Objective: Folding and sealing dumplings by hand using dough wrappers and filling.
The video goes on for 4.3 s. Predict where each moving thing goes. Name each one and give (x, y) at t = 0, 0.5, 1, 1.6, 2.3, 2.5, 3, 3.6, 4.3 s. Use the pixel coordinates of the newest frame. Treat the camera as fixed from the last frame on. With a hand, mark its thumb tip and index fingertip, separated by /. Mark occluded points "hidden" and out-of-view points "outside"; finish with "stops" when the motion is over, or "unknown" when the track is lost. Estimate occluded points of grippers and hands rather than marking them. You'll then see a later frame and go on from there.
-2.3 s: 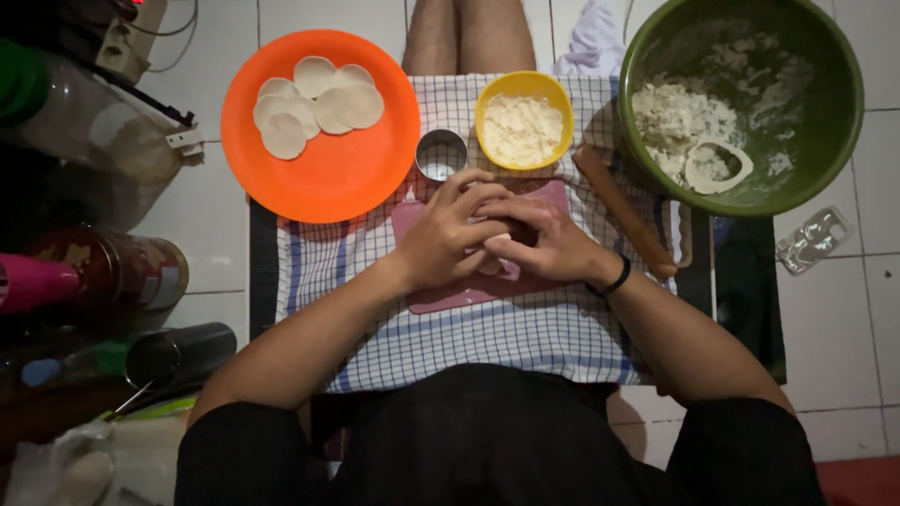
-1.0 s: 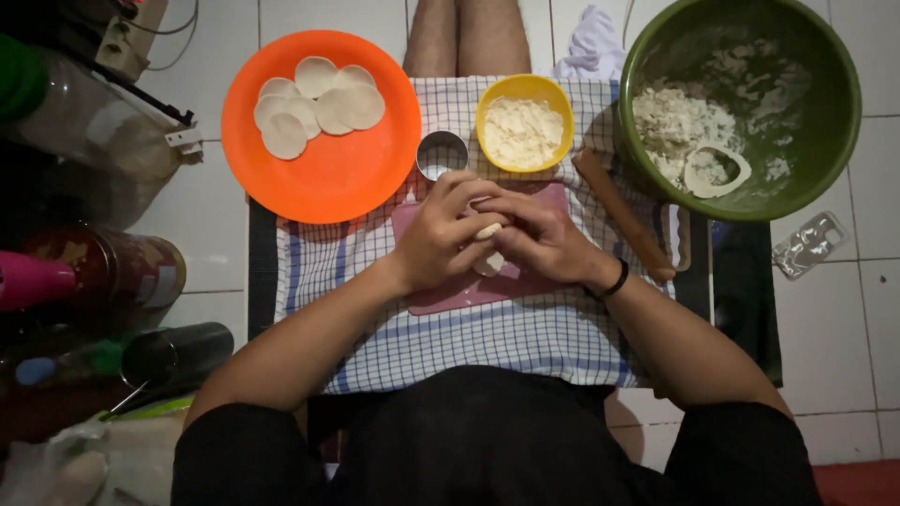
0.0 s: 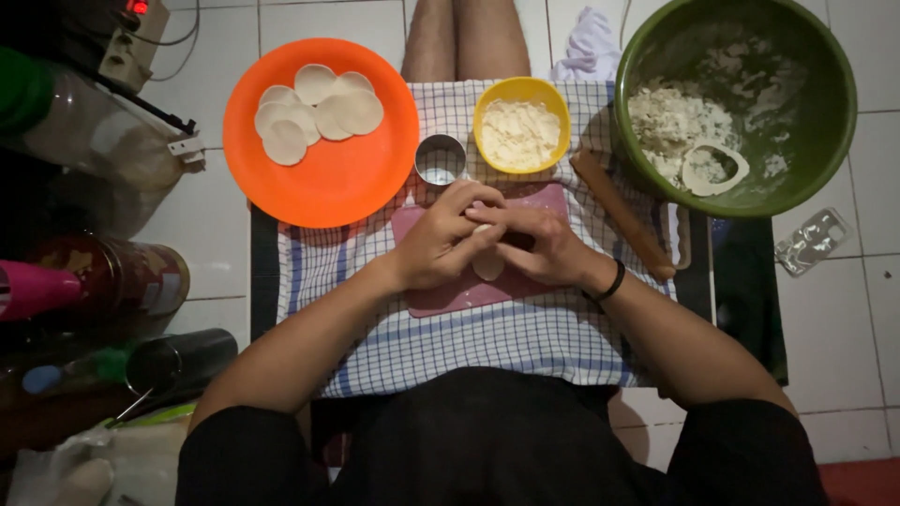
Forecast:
small white dough piece: (482, 229) (481, 227) (486, 232) (485, 232) (476, 233) (478, 231) (497, 218) (500, 221) (492, 229)
left hand: (495, 229)/(499, 234) (495, 228)/(501, 234) (495, 230)/(514, 204) (503, 240)/(510, 207) (507, 241)/(508, 206) (503, 234)/(506, 205) (494, 221)/(498, 203) (497, 225)/(502, 213) (498, 230)/(498, 218)
right hand: (483, 245)/(471, 213) (486, 243)/(480, 231) (480, 242)/(479, 187) (491, 237)/(482, 230) (505, 217)/(489, 215) (504, 215)/(490, 214) (499, 225)/(483, 212) (495, 227)/(485, 223) (484, 235)/(494, 252)

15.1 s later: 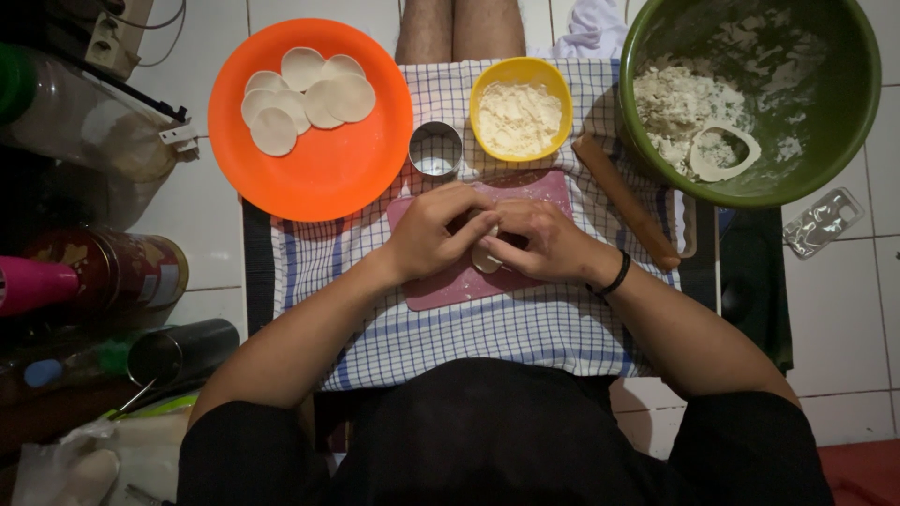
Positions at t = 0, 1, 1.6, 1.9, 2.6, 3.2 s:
right hand: (479, 241)/(503, 249) (479, 242)/(499, 250) (480, 242)/(502, 251) (478, 243)/(503, 251) (486, 237)/(502, 247) (491, 226)/(503, 244)

